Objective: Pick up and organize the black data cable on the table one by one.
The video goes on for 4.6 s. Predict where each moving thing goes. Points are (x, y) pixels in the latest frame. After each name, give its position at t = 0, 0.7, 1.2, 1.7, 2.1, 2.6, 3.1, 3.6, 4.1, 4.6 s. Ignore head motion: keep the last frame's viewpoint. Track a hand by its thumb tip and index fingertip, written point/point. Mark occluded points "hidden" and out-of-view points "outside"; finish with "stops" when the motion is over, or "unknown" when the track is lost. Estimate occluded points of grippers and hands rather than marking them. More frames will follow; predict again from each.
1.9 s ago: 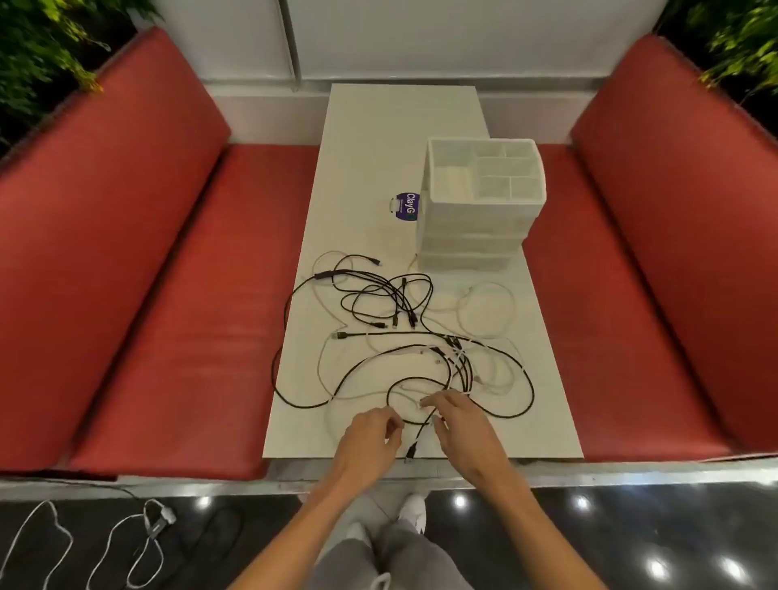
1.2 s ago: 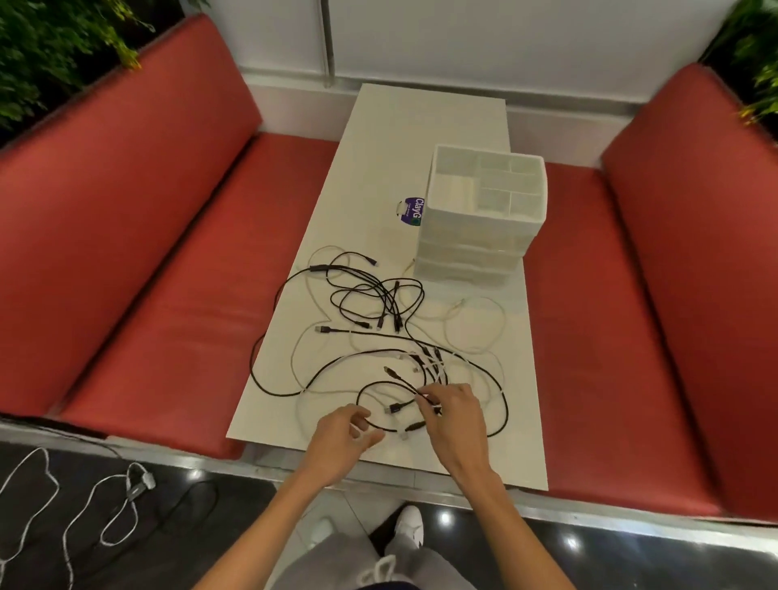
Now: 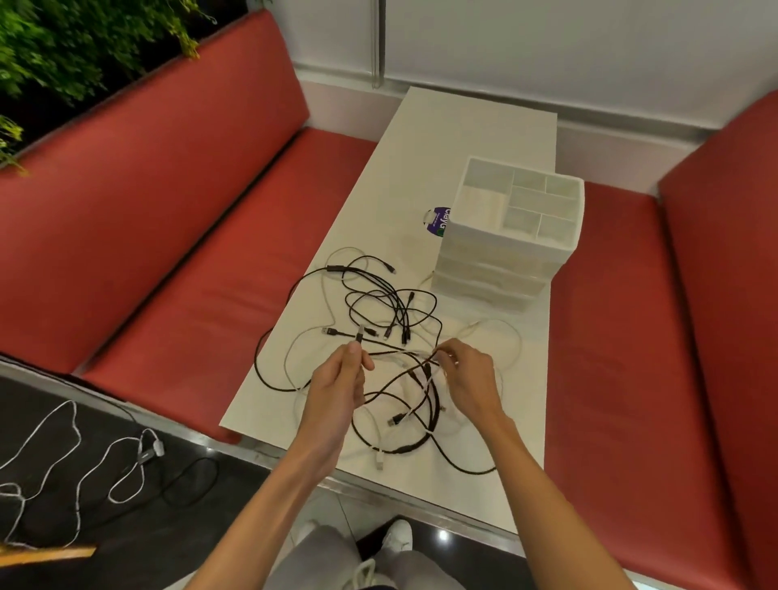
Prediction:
black USB cable: (419, 347) (439, 302) (446, 251) (437, 272) (422, 305) (435, 291) (413, 367) (459, 409) (489, 457) (457, 440)
left hand: (350, 344)/(366, 373) (452, 282)/(457, 282) (463, 215)/(469, 228) (436, 223)/(442, 236) (396, 293)/(402, 294) (442, 316)/(448, 308) (387, 367)/(390, 384) (418, 439)/(419, 429) (425, 379)/(447, 392) (404, 380)/(430, 389)
right hand: (441, 352)/(436, 353) (462, 265)/(464, 256) (442, 331)/(427, 327) (425, 299)/(420, 303) (447, 271)/(436, 272) (444, 247)/(443, 253) (403, 414)/(379, 377) (553, 469)/(507, 449) (660, 480)/(644, 477) (574, 477)/(570, 451)

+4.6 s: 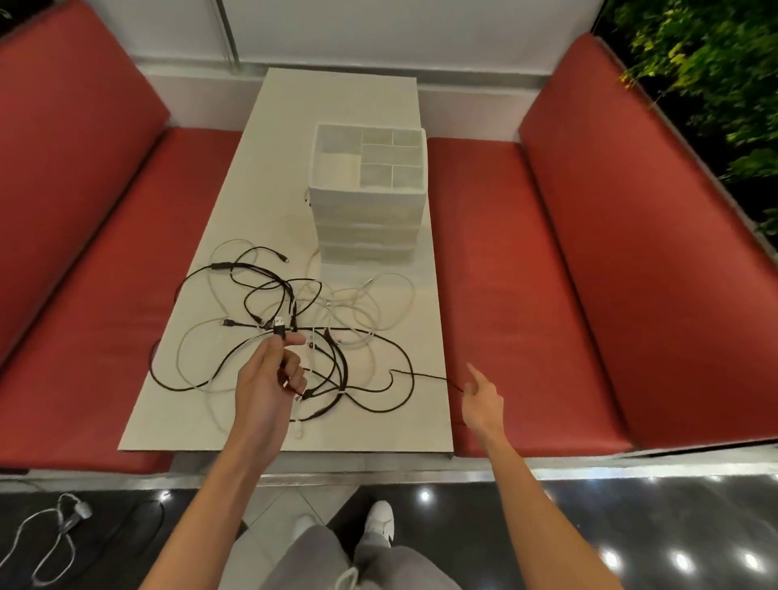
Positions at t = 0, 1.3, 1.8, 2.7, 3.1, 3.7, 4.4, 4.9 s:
black USB cable: (359, 387) (233, 425) (173, 416) (187, 403) (170, 384) (167, 373) (163, 356) (200, 314)
black multi-head charging cable: (221, 266) (221, 266) (221, 266) (201, 293) (174, 294) (177, 293) (189, 297) (180, 293)
left hand: (277, 340)/(304, 342) (202, 359)/(224, 370) (191, 355)/(191, 372) (197, 321)/(209, 337) (177, 302)/(190, 310) (184, 302)/(200, 294) (114, 254)/(131, 263) (89, 249)/(106, 283)
right hand: (471, 389)/(466, 370) (282, 424)/(266, 458) (318, 398)/(311, 384) (300, 273)/(294, 265) (300, 243)/(302, 216) (200, 302)/(206, 286) (174, 370)/(178, 380) (272, 304)/(260, 301)

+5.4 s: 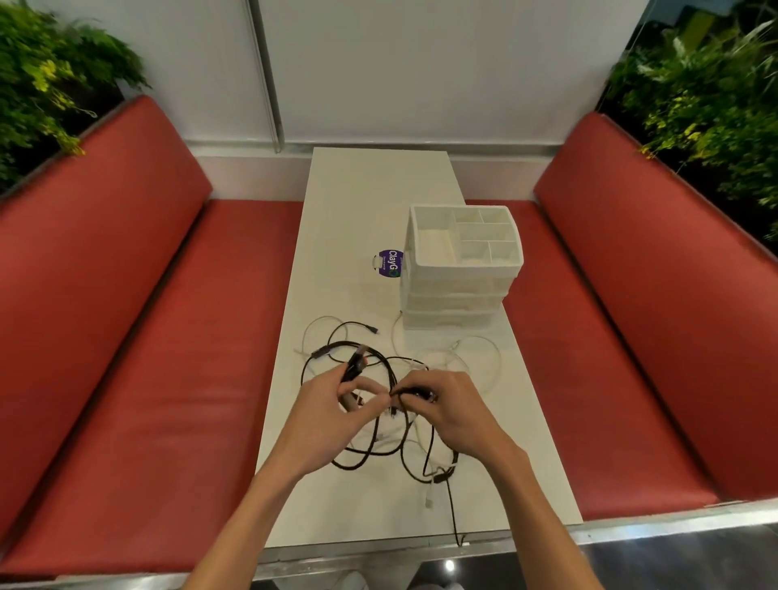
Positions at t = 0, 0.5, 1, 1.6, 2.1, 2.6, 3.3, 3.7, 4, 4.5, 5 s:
black USB cable: (389, 426) (370, 471) (360, 446) (366, 449) (354, 449) (349, 437) (356, 433) (356, 435) (357, 449) (347, 468) (369, 459)
black multi-head charging cable: (346, 383) (332, 384) (331, 372) (332, 359) (313, 342) (317, 343) (332, 301) (340, 314) (375, 365) (372, 446) (361, 449)
left hand: (386, 390)/(377, 387) (318, 388)/(337, 405) (299, 383)/(325, 393) (296, 385)/(315, 401) (282, 382)/(301, 402) (285, 375)/(303, 394) (282, 363)/(304, 379) (282, 351)/(303, 364) (279, 354)/(306, 365) (330, 371)/(360, 367) (360, 374)/(378, 367)
right hand: (398, 398)/(393, 399) (374, 451)/(375, 412) (424, 352)/(423, 357) (484, 408)/(485, 405) (414, 346)/(413, 343) (378, 359)/(384, 351) (393, 320)/(394, 319) (417, 293)/(412, 286) (430, 297)/(442, 289) (377, 411)/(366, 399) (374, 433)/(369, 413)

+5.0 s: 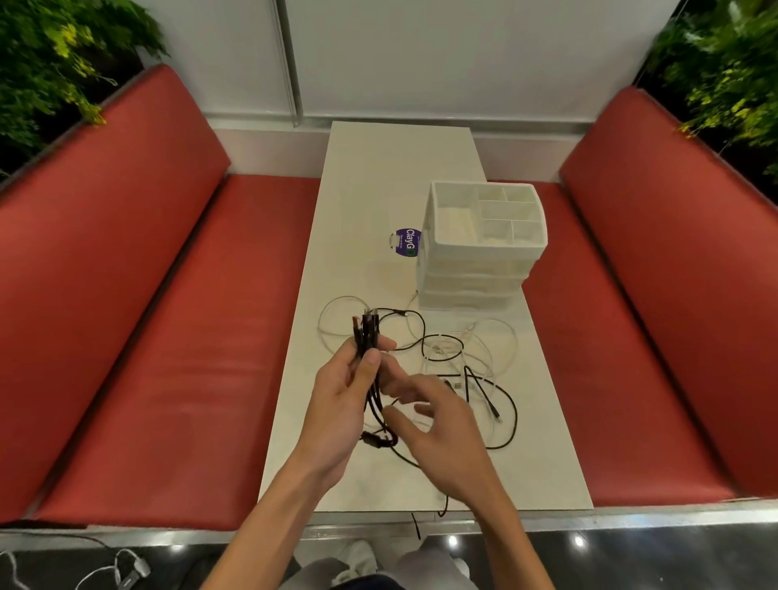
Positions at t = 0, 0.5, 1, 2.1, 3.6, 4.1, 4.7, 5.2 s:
black USB cable: (383, 432) (390, 433) (346, 406) (367, 389) (382, 438) (398, 446) (382, 448) (377, 447)
black multi-head charging cable: (377, 420) (374, 431) (341, 400) (354, 391) (360, 442) (390, 435) (392, 474) (395, 466)
black multi-head charging cable: (477, 420) (477, 420) (477, 420) (477, 420) (477, 420) (480, 435) (492, 406) (449, 369)
left hand: (376, 347)/(395, 342) (381, 354)/(400, 377) (306, 289)/(318, 314) (267, 326)/(275, 355) (354, 385)/(360, 401) (381, 380)/(384, 394) (364, 372)/(351, 396) (357, 347)/(346, 378)
right hand: (388, 407)/(384, 387) (383, 345)/(380, 331) (341, 419)/(343, 410) (408, 367)/(412, 371) (477, 393)/(470, 398) (462, 450)/(479, 435) (480, 375)/(503, 371) (454, 337)/(477, 320)

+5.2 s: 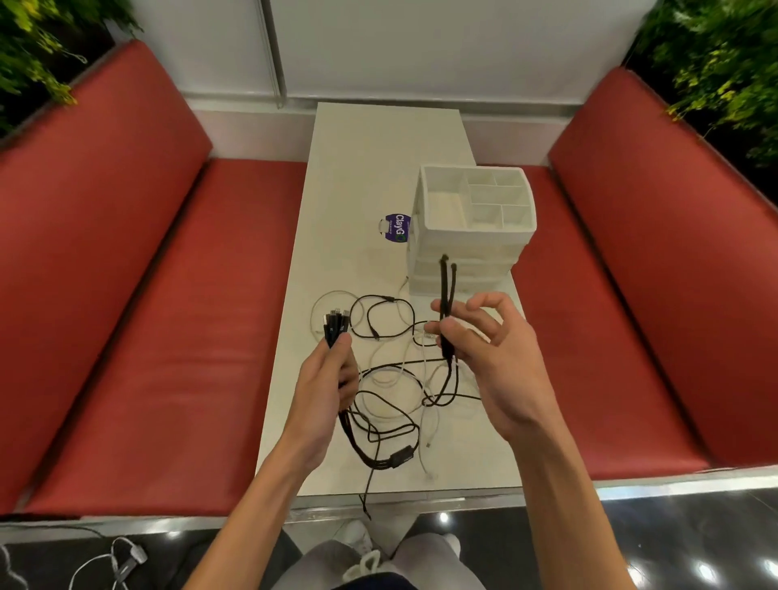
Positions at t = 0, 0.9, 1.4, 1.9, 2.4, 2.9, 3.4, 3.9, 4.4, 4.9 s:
black USB cable: (371, 432) (381, 420) (379, 419) (378, 422) (385, 430) (383, 428) (386, 434) (382, 432) (384, 441) (368, 409)
black multi-head charging cable: (389, 450) (384, 420) (388, 425) (385, 430) (399, 437) (398, 438) (398, 445) (397, 444) (389, 454) (371, 409)
black multi-head charging cable: (447, 359) (400, 406) (404, 412) (402, 415) (408, 417) (406, 418) (409, 429) (408, 430) (405, 441) (389, 413)
left hand: (349, 335)/(339, 366) (383, 336)/(393, 340) (383, 336)/(392, 334) (376, 336)/(385, 339) (390, 348)/(414, 345) (401, 350)/(424, 357) (411, 364)/(411, 381) (402, 353)/(409, 374) (405, 360)/(416, 366) (377, 287)/(339, 318)
right hand: (446, 323)/(468, 306) (395, 403)/(388, 376) (407, 336)/(401, 321) (398, 350)/(399, 343) (404, 347)/(399, 329) (415, 363)/(417, 324) (398, 353)/(378, 325) (386, 350)/(380, 315) (396, 351)/(384, 326) (351, 438)/(357, 436)

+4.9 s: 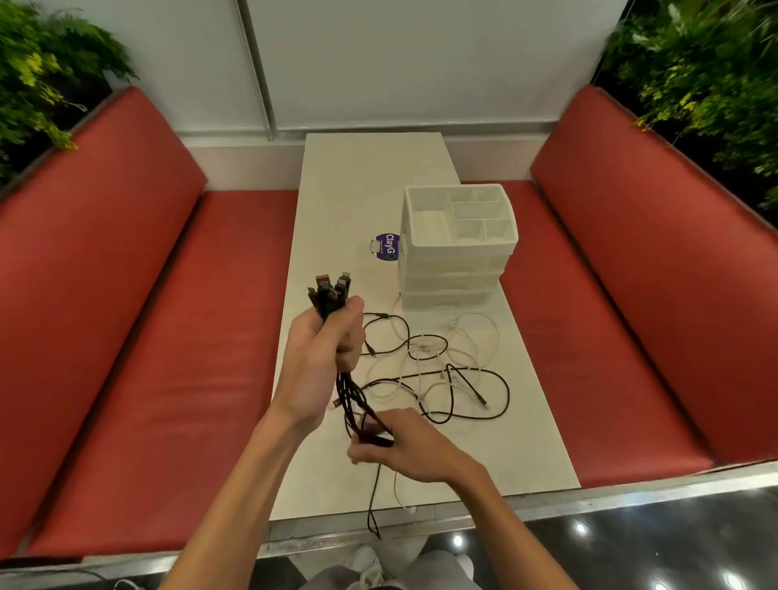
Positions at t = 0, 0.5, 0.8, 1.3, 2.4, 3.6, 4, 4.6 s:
black USB cable: (362, 420) (370, 392) (369, 380) (369, 370) (375, 332) (410, 285) (405, 277) (391, 257)
black multi-head charging cable: (365, 420) (376, 392) (372, 378) (362, 366) (354, 351) (397, 310) (387, 308) (385, 300)
black multi-head charging cable: (379, 420) (388, 394) (379, 378) (367, 368) (369, 351) (410, 317) (402, 314) (404, 306)
left hand: (361, 302)/(329, 332) (278, 300)/(254, 338) (287, 318)/(282, 341) (369, 330)/(364, 319) (321, 301)/(332, 309) (396, 298)/(395, 304) (382, 311)/(376, 331) (399, 317)/(384, 288)
right hand: (349, 451)/(355, 449) (405, 399)/(428, 408) (417, 377)/(425, 374) (375, 330)/(373, 334) (414, 361)/(407, 374) (460, 235)/(442, 241) (456, 216)/(443, 220) (413, 166)/(415, 193)

